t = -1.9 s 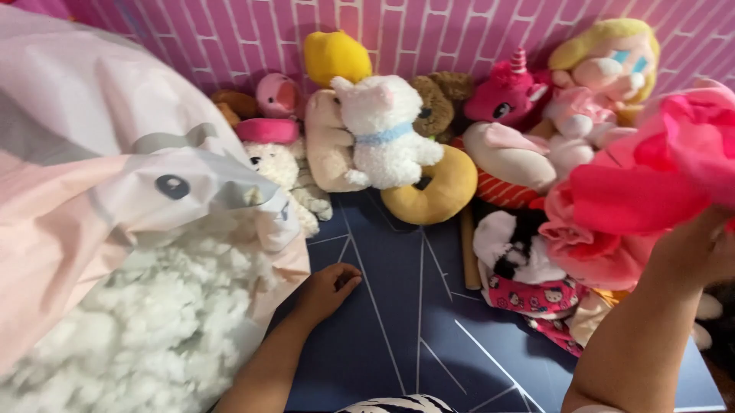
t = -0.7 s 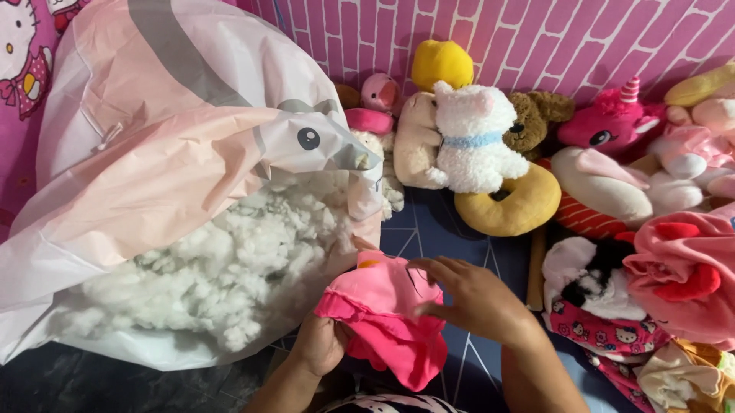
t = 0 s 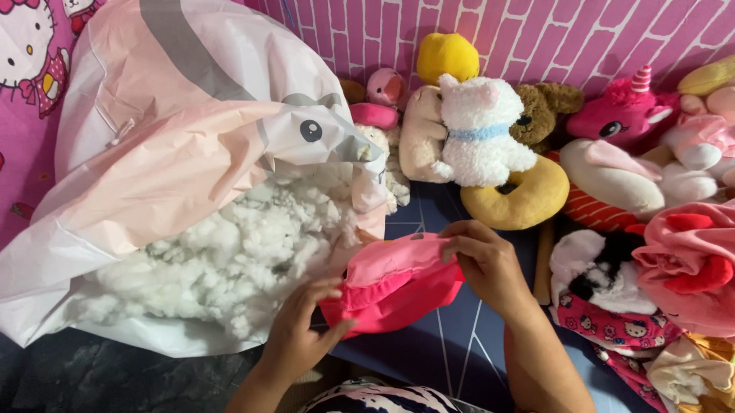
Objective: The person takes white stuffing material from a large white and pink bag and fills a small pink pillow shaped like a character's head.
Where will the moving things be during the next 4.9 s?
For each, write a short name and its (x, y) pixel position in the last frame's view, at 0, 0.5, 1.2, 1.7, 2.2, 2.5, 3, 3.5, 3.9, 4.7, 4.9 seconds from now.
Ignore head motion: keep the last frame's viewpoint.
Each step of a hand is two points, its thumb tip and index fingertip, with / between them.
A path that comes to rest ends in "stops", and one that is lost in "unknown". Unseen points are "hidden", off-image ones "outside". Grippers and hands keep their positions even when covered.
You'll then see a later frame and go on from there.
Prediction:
pink character-head pillow cover: (393, 282) (396, 335) (396, 335) (396, 335) (408, 296) (423, 299) (408, 291) (410, 294) (386, 290) (410, 318) (395, 320)
large white and pink stuffing bag: (207, 181) (207, 181) (224, 183) (207, 194) (216, 194) stops
left hand: (349, 320)/(338, 299) (224, 360)/(151, 372) (281, 305)/(275, 294) (251, 358)/(203, 358) (402, 325)/(372, 285) (359, 287)/(374, 284) (373, 331)/(375, 292) (353, 295)/(371, 279) (347, 275)/(370, 260) (366, 294)/(388, 282) (345, 297)/(373, 280)
right hand: (462, 249)/(445, 260) (373, 291)/(392, 239) (378, 237)/(386, 197) (420, 244)/(419, 208) (418, 263)/(408, 239) (442, 269)/(424, 230) (458, 258)/(459, 258) (448, 268)/(438, 272) (440, 246)/(431, 227) (451, 250)/(441, 246) (435, 263)/(416, 264)

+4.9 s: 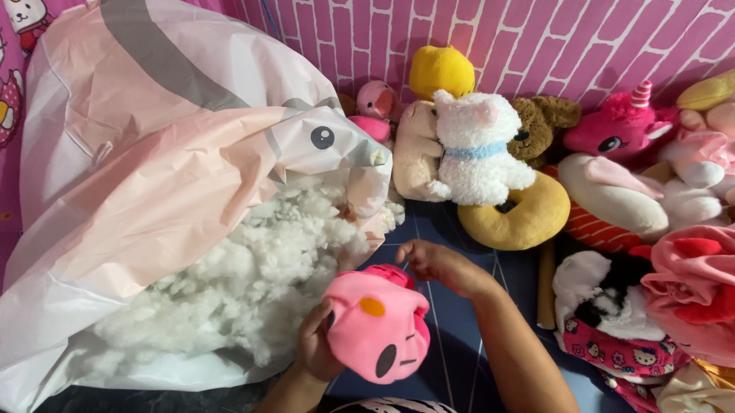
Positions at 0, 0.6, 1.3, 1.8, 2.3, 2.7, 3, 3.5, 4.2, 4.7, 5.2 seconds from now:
pink character-head pillow cover: (379, 324) (359, 336) (353, 371) (408, 319) (390, 314) (397, 316) (396, 324) (387, 329) (398, 318) (398, 324) (396, 325)
clump of white stuffing: hidden hidden hidden hidden hidden hidden hidden (354, 275) (394, 333) (386, 332) (386, 332)
left hand: (329, 299)/(358, 281) (315, 317)/(349, 296) (315, 396)/(318, 388) (375, 363)/(357, 350) (383, 403)/(369, 384) (372, 355)/(362, 345) (368, 364)/(363, 350) (360, 366)/(365, 356) (352, 365)/(366, 365) (353, 361)/(368, 362) (353, 359)/(367, 361)
right hand: (420, 263)/(401, 264) (389, 318)/(378, 298) (415, 386)/(415, 366) (427, 294)/(451, 280) (415, 288)/(412, 292) (423, 310)/(400, 289) (361, 301)/(354, 271) (382, 276)/(373, 271) (400, 323)/(403, 328) (369, 278)/(366, 247) (360, 273)/(356, 254)

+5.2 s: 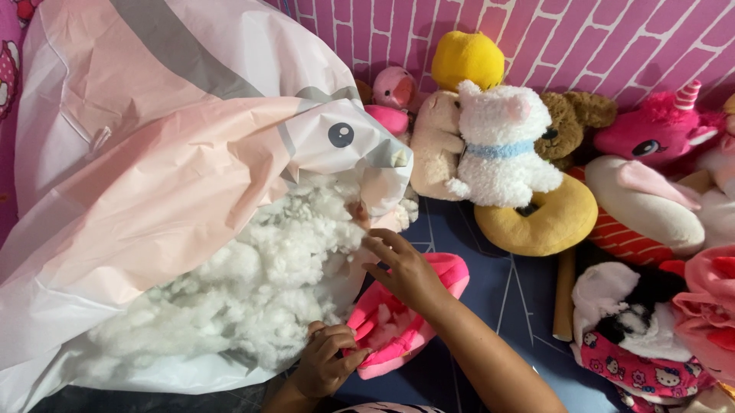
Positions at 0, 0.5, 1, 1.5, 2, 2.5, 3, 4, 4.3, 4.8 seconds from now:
pink character-head pillow cover: (402, 319) (401, 325) (409, 319) (404, 315) (413, 300) (386, 302) (378, 308) (366, 322) (364, 318) (361, 329)
clump of white stuffing: (354, 255) (389, 281) (389, 335) (397, 314) (397, 314) hidden hidden hidden hidden hidden
left hand: (355, 349)/(369, 351) (355, 348)/(369, 351) (356, 346)/(370, 347) (358, 349)/(366, 344) (355, 339)/(366, 333) (351, 361)/(344, 355) (337, 373)/(331, 363) (324, 363)/(319, 351) (320, 364)/(318, 353) (317, 376)/(312, 365)
right hand: (366, 263)/(362, 244) (429, 277)/(412, 269) (394, 322)/(385, 334) (443, 303)/(430, 315) (463, 299)/(459, 307) (404, 274)/(392, 248) (389, 323)/(385, 325) (384, 304)/(381, 296) (376, 308)/(350, 298) (347, 310)/(326, 296)

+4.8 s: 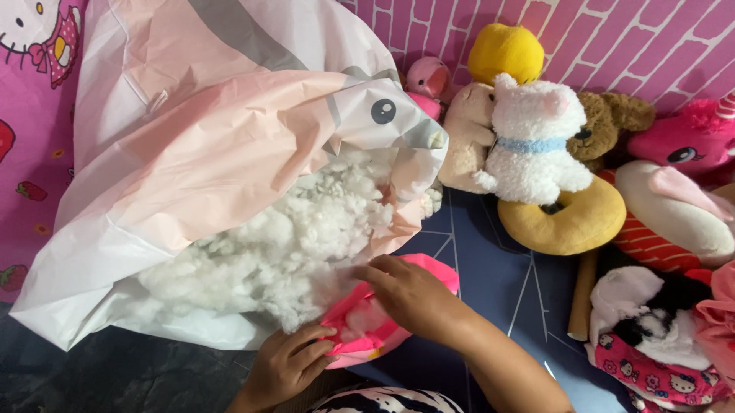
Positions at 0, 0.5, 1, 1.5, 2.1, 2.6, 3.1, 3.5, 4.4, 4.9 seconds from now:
pink character-head pillow cover: (381, 315) (384, 318) (385, 316) (389, 314) (390, 313) (389, 318) (384, 321) (393, 328) stops
clump of white stuffing: (330, 285) (320, 294) (371, 304) (373, 318) hidden hidden hidden hidden hidden hidden
clump of white stuffing: hidden hidden hidden hidden hidden hidden (364, 236) (396, 289) (373, 320) (372, 316)
right hand: (370, 295)/(351, 279) (334, 299)/(334, 295) (391, 325)/(389, 318) (398, 326)/(408, 330) (367, 323)/(388, 332) (391, 274)/(397, 266) (377, 238)/(371, 234) (426, 294)/(419, 302) (383, 336)/(370, 335) (384, 328)/(376, 329)

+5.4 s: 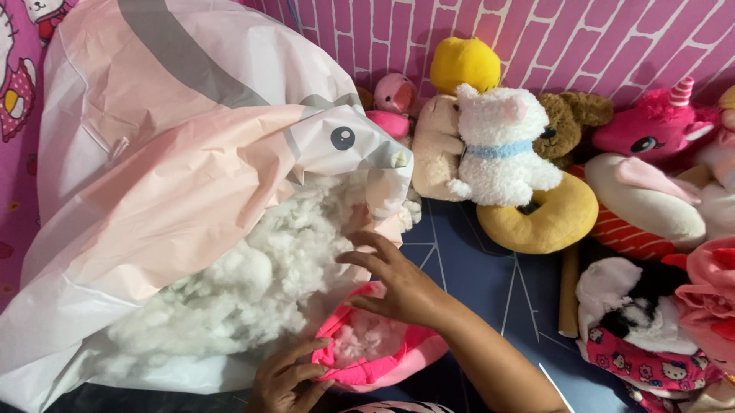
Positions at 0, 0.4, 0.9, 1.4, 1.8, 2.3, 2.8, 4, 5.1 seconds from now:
pink character-head pillow cover: (377, 342) (374, 350) (379, 358) (380, 345) (364, 348) (369, 356) (380, 355) (372, 350) (387, 341)
clump of white stuffing: (312, 255) (306, 256) (362, 313) (360, 338) (351, 334) (363, 350) (376, 339) (376, 339) hidden
left hand: (333, 380)/(323, 371) (333, 378)/(322, 371) (332, 373)/(323, 367) (323, 384)/(323, 364) (308, 380)/(302, 369) (289, 370)/(290, 369) (304, 370)/(307, 360) (299, 350)/(304, 345) (345, 356)/(336, 349)
right hand: (349, 302)/(339, 264) (330, 278)/(299, 264) (371, 322)/(359, 311) (375, 372)/(370, 375) (369, 374)/(345, 368) (397, 375)/(396, 384) (394, 321)/(378, 301) (430, 393)/(423, 380) (429, 352)/(423, 310)

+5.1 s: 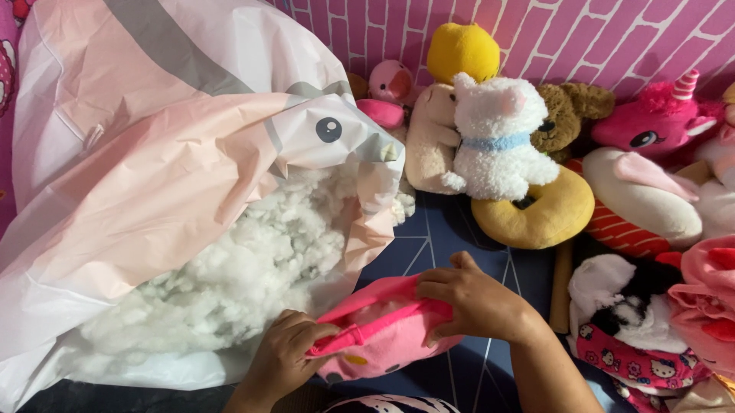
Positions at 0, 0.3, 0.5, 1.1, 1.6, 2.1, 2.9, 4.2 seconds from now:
pink character-head pillow cover: (381, 330) (382, 334) (387, 335) (396, 331) (401, 287) (406, 295) (424, 307) (438, 329)
left hand: (338, 345)/(329, 338) (339, 345)/(338, 333) (351, 349)/(359, 332) (360, 321)/(367, 297) (370, 268)/(371, 258) (366, 271)/(363, 276) (385, 274)/(394, 273) (304, 287)/(242, 243)
right hand: (422, 342)/(418, 300) (424, 315)/(396, 311) (424, 311)/(400, 312) (419, 290)/(411, 284) (428, 247)/(420, 243) (436, 242)/(429, 258) (423, 281)/(413, 279) (437, 346)/(438, 331)

